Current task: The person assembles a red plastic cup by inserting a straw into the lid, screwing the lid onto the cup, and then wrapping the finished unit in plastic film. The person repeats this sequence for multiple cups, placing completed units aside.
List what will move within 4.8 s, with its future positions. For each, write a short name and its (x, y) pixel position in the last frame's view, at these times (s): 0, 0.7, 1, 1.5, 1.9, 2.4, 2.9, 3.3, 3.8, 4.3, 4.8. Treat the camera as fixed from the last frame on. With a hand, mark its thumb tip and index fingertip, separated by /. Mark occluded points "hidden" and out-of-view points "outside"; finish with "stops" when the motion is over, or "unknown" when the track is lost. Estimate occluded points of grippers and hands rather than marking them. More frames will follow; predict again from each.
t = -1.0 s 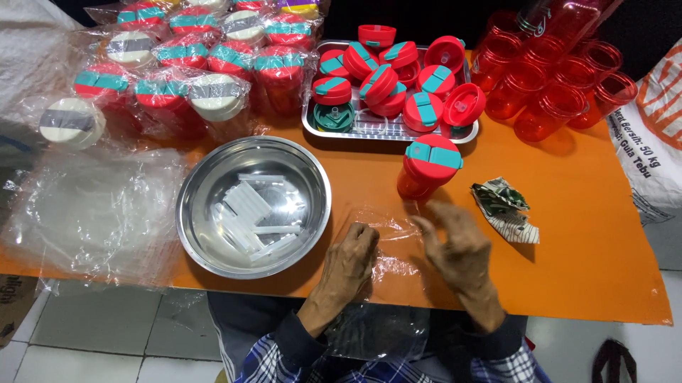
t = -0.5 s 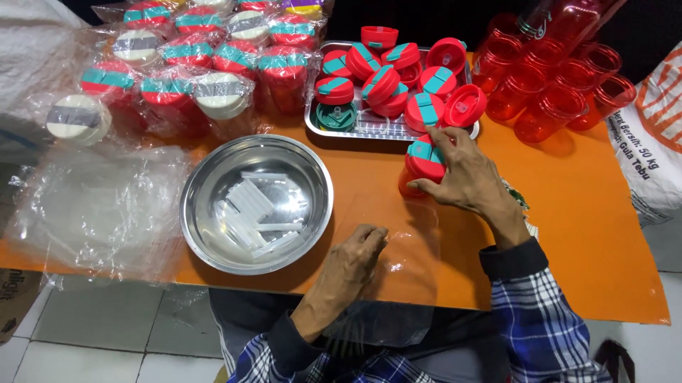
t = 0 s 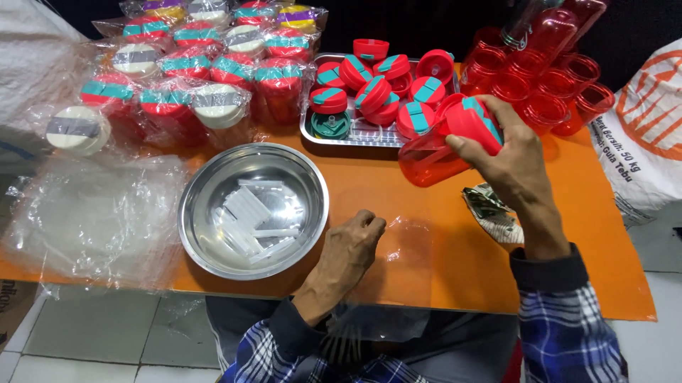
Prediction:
red cup with red and teal lid: (450, 141) (414, 177) (413, 174) (410, 176) (402, 170) (380, 171) (385, 163) (384, 167) (381, 177) (383, 181) (395, 174)
clear plastic bag: (392, 271) (396, 265) (400, 260) (402, 267) (394, 256) (393, 235) (387, 236) (380, 230) (378, 233) (376, 231) (386, 218)
left hand: (380, 228)/(373, 236) (411, 227)/(386, 200) (416, 228)/(339, 150) (417, 237)/(331, 157) (409, 230)/(329, 154) (409, 198)/(330, 142) (408, 191)/(313, 125) (407, 217)/(346, 120) (400, 202)/(333, 125) (398, 238)/(365, 143) (389, 239)/(352, 145)
right hand: (446, 140)/(473, 98) (399, 181)/(419, 125) (395, 178)/(414, 111) (395, 183)/(410, 112) (387, 172)/(404, 111) (365, 186)/(377, 121) (372, 177)/(390, 120) (368, 181)/(387, 122) (372, 214)/(376, 129) (369, 210)/(370, 136) (380, 190)/(384, 121)

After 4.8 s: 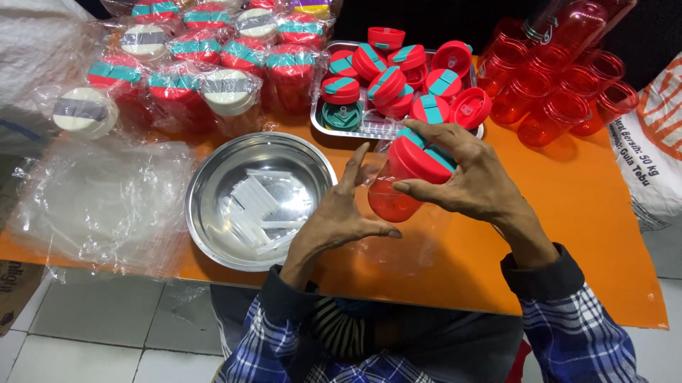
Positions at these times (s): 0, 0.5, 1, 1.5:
red cup with red and teal lid: (411, 173) (395, 179) (391, 183) (397, 199)
clear plastic bag: (399, 218) (389, 204) (390, 202) (394, 206)
left hand: (401, 240)/(367, 141) (406, 207)/(359, 130) (404, 218)/(355, 133) (411, 232)/(365, 158)
right hand: (395, 190)/(402, 118) (378, 197)/(383, 130) (415, 159)/(417, 120) (422, 181)/(417, 170)

